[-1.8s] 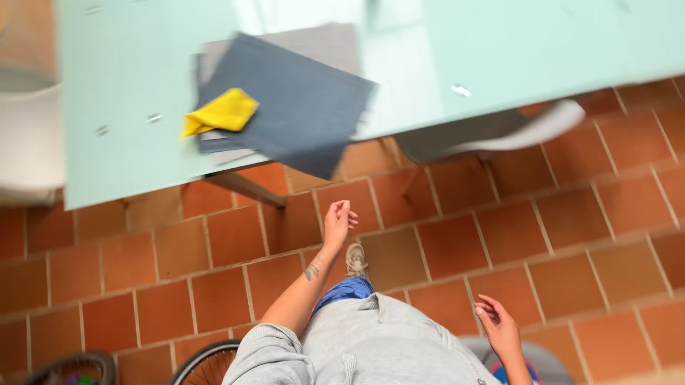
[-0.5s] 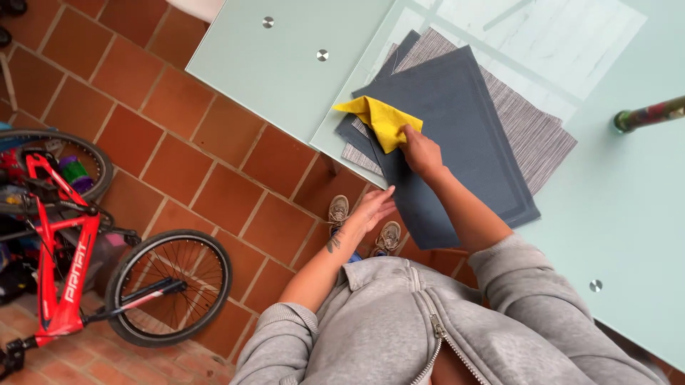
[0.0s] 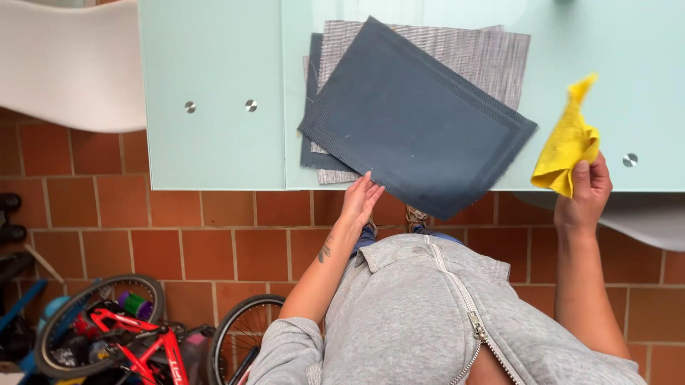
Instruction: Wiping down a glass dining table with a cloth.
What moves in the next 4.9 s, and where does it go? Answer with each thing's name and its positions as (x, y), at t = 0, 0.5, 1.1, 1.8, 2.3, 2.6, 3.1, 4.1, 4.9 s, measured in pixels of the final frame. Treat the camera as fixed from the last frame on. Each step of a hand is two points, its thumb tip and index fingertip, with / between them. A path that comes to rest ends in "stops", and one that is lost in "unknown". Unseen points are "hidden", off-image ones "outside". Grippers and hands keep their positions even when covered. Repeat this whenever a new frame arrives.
yellow cleaning cloth: (566, 144) (452, 142) (514, 146) (462, 119) (477, 3) outside outside outside outside
stack of blue and grey placemats: (415, 115) (412, 116) (400, 115) (305, 118) (305, 104) (305, 98) stops
left hand: (371, 172)/(377, 175) (343, 170)/(346, 174) (353, 138)/(344, 137) (256, 138)/(226, 139) (349, 33)/(321, 13) (353, 22)/(326, 2) (349, 15)/outside (353, 20)/(320, 0) (352, 21)/outside
right hand: (583, 160)/(579, 150) (445, 177)/(457, 178) (524, 161)/(518, 151) (438, 131)/(470, 102) (452, 14)/outside outside outside outside outside

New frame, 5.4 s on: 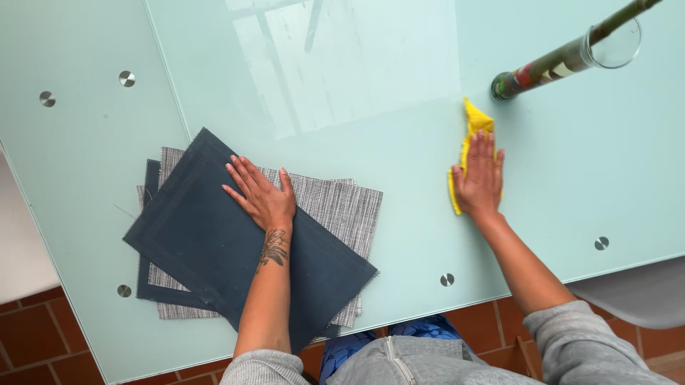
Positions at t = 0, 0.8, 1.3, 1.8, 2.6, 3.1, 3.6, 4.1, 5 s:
yellow cleaning cloth: (473, 153) (477, 270) (477, 192) outside outside (577, 232) outside (547, 286) (522, 235)
left hand: (282, 168)/(241, 156) (414, 255)/(402, 229) (493, 241)/(466, 215) (501, 225)/(470, 201) (500, 231)/(474, 208) (519, 227)/(492, 208) (621, 204)/(590, 180) (630, 300)/(575, 283) (533, 233)/(508, 230)
right hand: (453, 165)/(476, 134) (456, 276)/(479, 253) (456, 212)/(458, 187) outside (671, 223)/outside (558, 256)/(568, 221) outside (543, 300)/(520, 287) (617, 293)/(603, 284)

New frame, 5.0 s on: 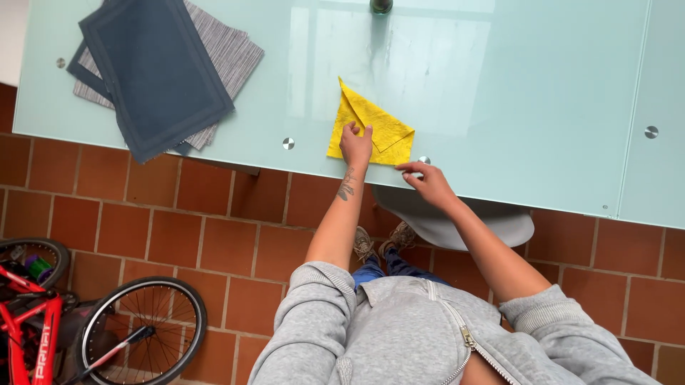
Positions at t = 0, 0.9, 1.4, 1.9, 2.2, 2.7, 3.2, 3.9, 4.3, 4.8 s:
yellow cleaning cloth: (367, 130) (399, 135) (431, 109) outside outside (526, 84) (562, 26) outside (523, 77) outside
left hand: (373, 128)/(359, 125) (421, 97)/(417, 108) (414, 87)/(400, 83) (468, 56)/(432, 44) (464, 54)/(430, 44) (460, 54)/(430, 43) (462, 50)/(433, 39) (452, 56)/(429, 40) stops
right hand: (404, 175)/(398, 167) (467, 163)/(454, 160) (419, 128)/(403, 110) outside unknown

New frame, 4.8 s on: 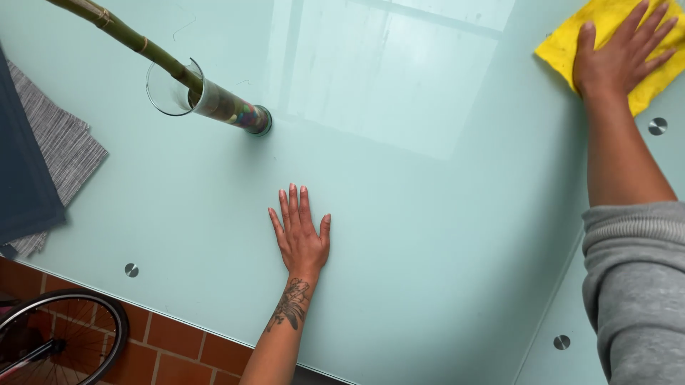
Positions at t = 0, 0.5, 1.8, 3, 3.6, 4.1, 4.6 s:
yellow cleaning cloth: (615, 48) (362, 42) outside hidden outside outside outside
left hand: (326, 216)/(299, 190) (330, 215)/(303, 190) outside outside/(542, 366) outside outside outside
right hand: (587, 23)/(649, 1) (339, 42)/(336, 16) outside unknown

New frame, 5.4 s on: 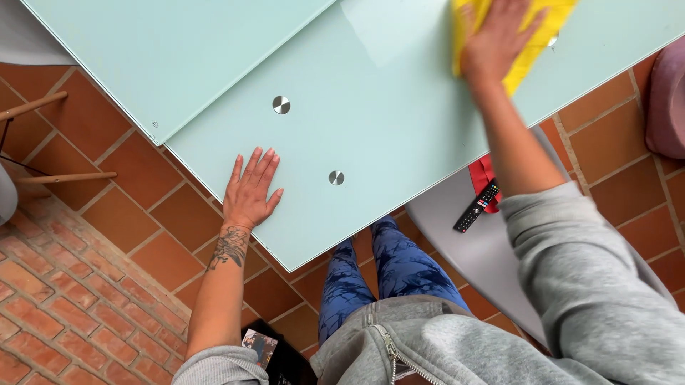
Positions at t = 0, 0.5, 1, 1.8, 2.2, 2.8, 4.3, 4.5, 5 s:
yellow cleaning cloth: (505, 37) (522, 68) (388, 27) (475, 9) (235, 200) (503, 109) hidden (331, 86) (409, 177)
left hand: (281, 187)/(278, 154) (282, 186)/(279, 155) (284, 183)/(280, 151) (210, 196)/(203, 179) (207, 209)/(224, 186) (231, 202)/(233, 193) (230, 198)/(230, 197) (228, 197)/(227, 199) (229, 202)/(242, 194)
right hand: (461, 22)/outside (478, 77)/(511, 41) (346, 24)/outside (450, 21)/outside (243, 224)/(209, 204) (470, 111)/(490, 71) unknown

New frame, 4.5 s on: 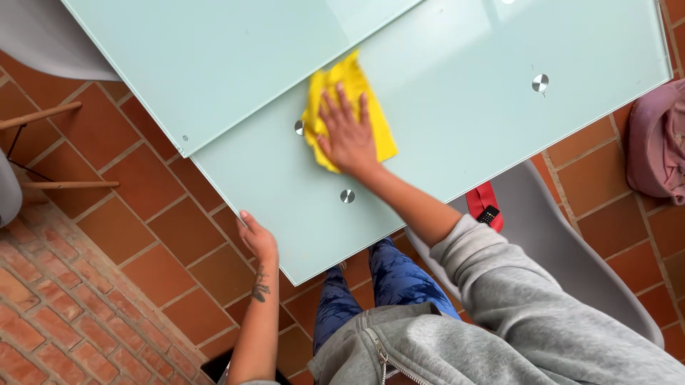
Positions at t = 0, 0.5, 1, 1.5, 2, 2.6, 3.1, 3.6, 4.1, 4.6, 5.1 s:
yellow cleaning cloth: (347, 115) (414, 200) (282, 254) (218, 156) (112, 28) outside outside outside outside outside outside
left hand: (241, 212)/(237, 213) (242, 216)/(253, 209) (194, 251)/(195, 230) (48, 249)/(53, 234) outside outside outside outside outside outside outside
right hand: (320, 135)/(324, 103) (385, 201)/(400, 175) (263, 252)/(278, 227) (191, 153)/(222, 126) (69, 28)/outside outside outside outside outside outside outside

